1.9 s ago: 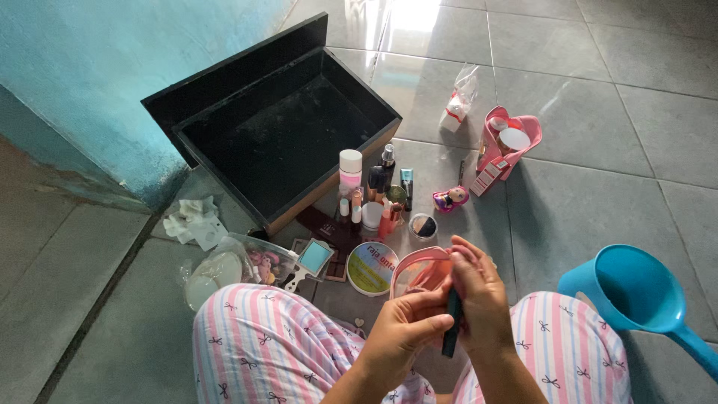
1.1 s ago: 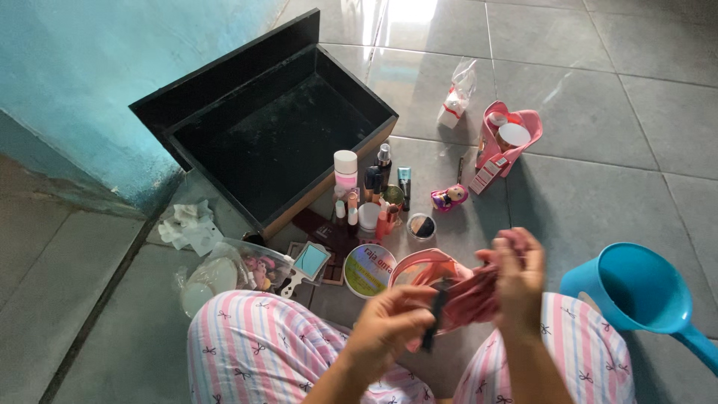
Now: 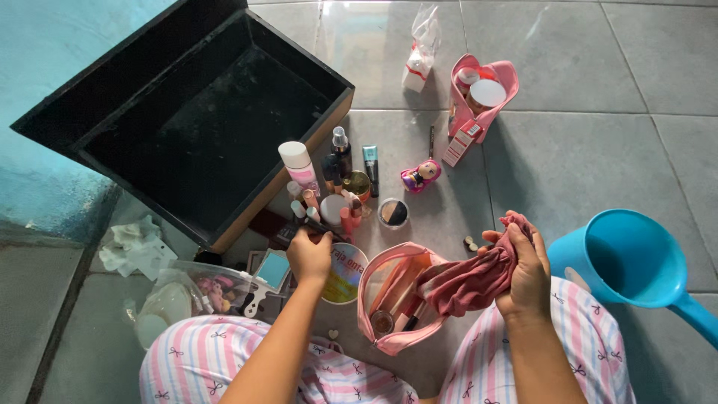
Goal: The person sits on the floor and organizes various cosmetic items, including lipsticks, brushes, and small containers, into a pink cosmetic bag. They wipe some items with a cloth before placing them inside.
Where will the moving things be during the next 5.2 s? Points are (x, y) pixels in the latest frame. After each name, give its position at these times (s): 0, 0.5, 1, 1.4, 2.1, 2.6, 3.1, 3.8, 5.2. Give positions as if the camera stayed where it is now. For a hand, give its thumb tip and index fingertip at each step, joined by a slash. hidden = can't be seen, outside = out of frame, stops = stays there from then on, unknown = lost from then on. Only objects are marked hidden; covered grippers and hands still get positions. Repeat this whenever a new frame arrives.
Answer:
dusty pink cloth: (473, 277) (513, 260) (527, 259) (523, 260) (511, 274) (399, 279) (403, 282) (446, 284) (512, 268)
slim black and silver makeup tube: (414, 318) (414, 318) hidden hidden (410, 301) (400, 317) (387, 336) (423, 321) hidden
left hand: (329, 232)/(320, 234) (354, 240)/(354, 244) (417, 309)/(417, 305) (411, 302)/(411, 292) (402, 267)/(411, 261) (377, 287)/(392, 267) (394, 303)/(390, 268) (415, 334)/(428, 331) (401, 296)/(402, 293)
right hand: (517, 226)/(510, 215) (588, 227)/(562, 214) (618, 245)/(587, 226) (604, 238)/(572, 222) (569, 229)/(548, 213) (388, 280)/(401, 238) (399, 277)/(391, 259) (457, 246)/(449, 240) (604, 236)/(572, 229)

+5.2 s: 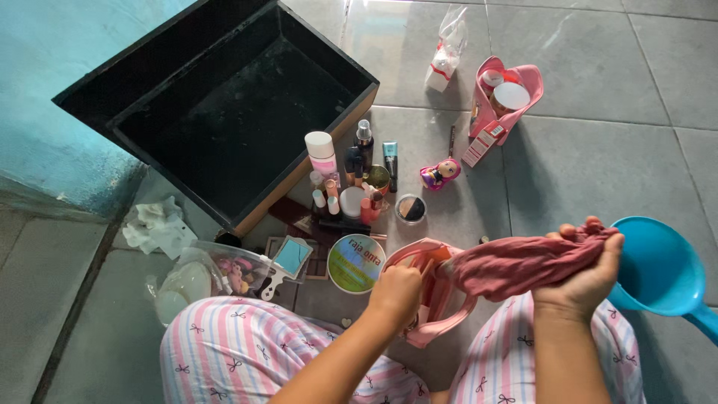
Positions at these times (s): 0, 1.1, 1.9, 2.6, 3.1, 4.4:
dusty pink cloth: (527, 264) (536, 271) (465, 285) (428, 299) (460, 268) (402, 306)
pink cosmetic bag with clear panels: (429, 292) (435, 312) (394, 287) stops
pink lip gloss with beige cap: hidden hidden (418, 315) hidden hidden (402, 354)
left hand: (414, 288)/(414, 285) (446, 307)/(427, 288) (422, 272)/(435, 279) (408, 279)/(422, 296) (440, 309)/(442, 285) (358, 266)/(392, 251)
right hand: (624, 235)/(590, 227) (640, 238)/(606, 227) (521, 220)/(493, 210) (432, 254)/(422, 241) (452, 255)/(462, 234) (389, 314)/(393, 264)

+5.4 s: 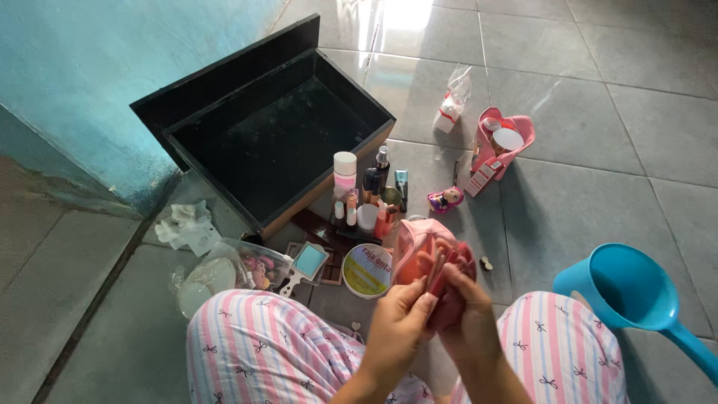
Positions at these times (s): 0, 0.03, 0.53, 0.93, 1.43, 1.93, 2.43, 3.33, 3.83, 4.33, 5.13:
dusty pink cloth: (451, 286) (453, 286) (501, 264) (503, 256) (444, 327) stops
pink cosmetic bag with clear panels: (424, 258) (424, 258) (424, 258) (424, 258) (424, 258) (409, 265) (420, 272) stops
pink lip gloss with beige cap: (433, 287) (434, 287) (419, 306) (396, 300) (384, 300) (371, 302) (352, 299) (300, 280) (272, 267) (281, 264) (341, 263)
white cosmetic pencil: (438, 292) (438, 291) (428, 301) (407, 303) (393, 294) (382, 301) (366, 299) (408, 260) (390, 237) hidden hidden
thin pink makeup brush: hidden hidden hidden hidden hidden (383, 282) (363, 279) (339, 313) (339, 313) (340, 319) (347, 281)
left hand: (431, 298)/(435, 283) (431, 298)/(437, 283) (406, 305)/(438, 285) (387, 286)/(427, 278) (388, 288)/(405, 280) (380, 297)/(401, 282) (358, 295)/(379, 272) (309, 274)/(317, 262) (274, 249)/(284, 256) (274, 247)/(295, 247) (334, 263)/(341, 265)
right hand: (453, 268)/(442, 247) (458, 268)/(445, 245) (558, 214)/(528, 216) (508, 218)/(512, 212) (404, 290)/(410, 272) (415, 261)/(415, 241) (394, 264)/(388, 251) (427, 226)/(419, 233) (398, 234)/(395, 230) (344, 319)/(350, 311) (350, 276)/(358, 284)

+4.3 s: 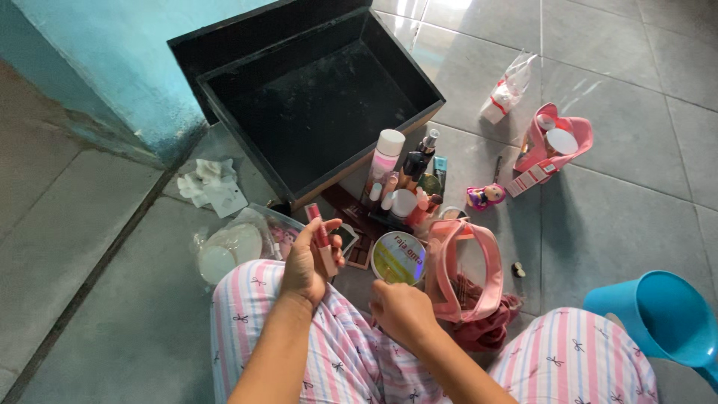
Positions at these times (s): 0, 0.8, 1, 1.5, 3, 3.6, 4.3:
pink lip gloss with beige cap: (321, 239) (382, 247) (422, 220) (463, 237) hidden hidden hidden
thin pink makeup brush: (377, 305) (394, 269) (417, 226) (443, 236) hidden hidden hidden
clear zip pouch of pink brushes: (278, 233) (278, 233) (278, 233) (278, 233) (283, 232) (295, 222) (349, 235)
round tub with green-yellow label: (398, 258) (398, 258) (398, 258) (400, 259) (399, 274) stops
left hand: (317, 220)/(337, 223) (375, 247)/(380, 249) (349, 224)/(353, 224) (400, 298)/(397, 272) (294, 226)/(303, 221) (303, 214)/(304, 214) (309, 192)/(314, 193)
right hand: (375, 304)/(382, 297) (392, 263)/(397, 272) (428, 229)/(441, 232) (473, 237)/(482, 233) (408, 253)/(401, 241) (405, 243)/(400, 239) (390, 212)/(387, 214)

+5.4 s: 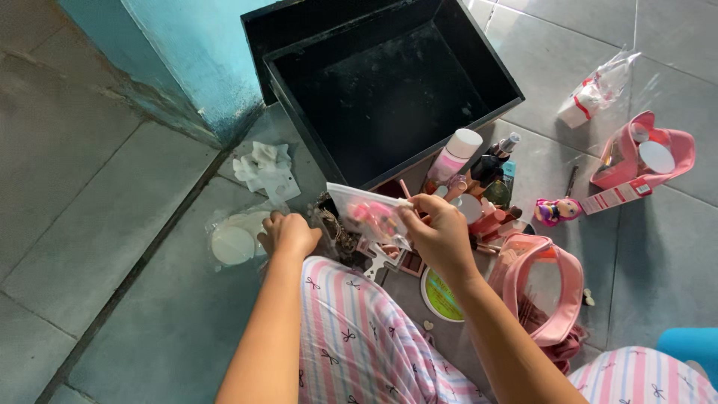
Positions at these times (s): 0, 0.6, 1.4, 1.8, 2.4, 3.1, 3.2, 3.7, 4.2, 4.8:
thin pink makeup brush: (411, 202) (418, 215) (556, 283) (631, 285) (628, 366) (585, 344) (580, 347) hidden hidden hidden
clear zip pouch of pink brushes: (370, 219) (336, 203) (514, 340) (537, 327) (530, 346) (512, 329) (517, 329) (508, 325) (509, 321) (477, 331)
plastic pack of white powder puffs: (241, 238) (258, 212) stops
left hand: (318, 236)/(301, 228) (318, 195)/(319, 203) (565, 337)/(550, 317) (534, 307)/(524, 298) (533, 311)/(531, 293) (522, 296)/(519, 284) (519, 295)/(512, 281) (513, 290)/(506, 286) (509, 293)/(503, 290) (476, 287)/(480, 293)
right hand: (402, 210)/(403, 209) (408, 220)/(399, 218) (553, 331)/(555, 323) (641, 341)/(615, 320) (664, 403)/(638, 371) (578, 359)/(580, 299) (585, 336)/(590, 304) (557, 335)/(556, 316) (557, 342)/(570, 288) (497, 308)/(503, 302)

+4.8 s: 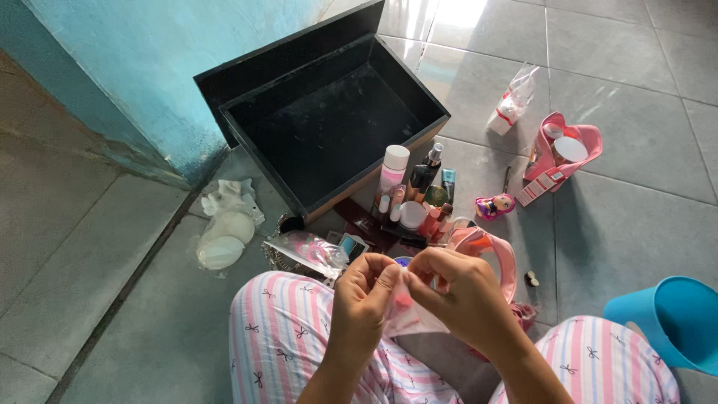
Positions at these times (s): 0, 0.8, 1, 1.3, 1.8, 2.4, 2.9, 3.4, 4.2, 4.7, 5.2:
dusty pink cloth: (518, 320) (518, 320) (518, 320) (518, 320) (518, 320) (518, 320) (518, 320) (518, 320) (530, 325) (500, 313) (511, 320)
pink cosmetic bag with clear panels: (482, 269) (482, 269) (482, 269) (482, 269) (489, 279) (495, 279) (471, 273) stops
clear zip pouch of pink brushes: (409, 307) (297, 239) (298, 244) (301, 256) stops
small jar with black lid: hidden (464, 296) (464, 296) (464, 296) (464, 296) (514, 259) (516, 267) (509, 286) (470, 288) (483, 298) (496, 308)
left hand: (392, 266)/(399, 271) (244, 222)/(252, 219) (255, 241)/(251, 238) (396, 211)/(392, 201) (470, 277)/(456, 246) (492, 264)/(483, 240) (517, 283)/(507, 243) (502, 293)/(501, 272) (450, 281)/(463, 293) (480, 300)/(492, 314) (491, 300)/(497, 304)
right hand: (407, 278)/(414, 274) (504, 212)/(499, 210) (522, 209)/(516, 210) (510, 227)/(503, 229) (518, 261)/(519, 252) (532, 255)/(515, 251) (537, 282)/(513, 258) (525, 296)/(507, 267) (536, 319)/(538, 311) (493, 295)/(484, 286) (509, 272)/(499, 271)

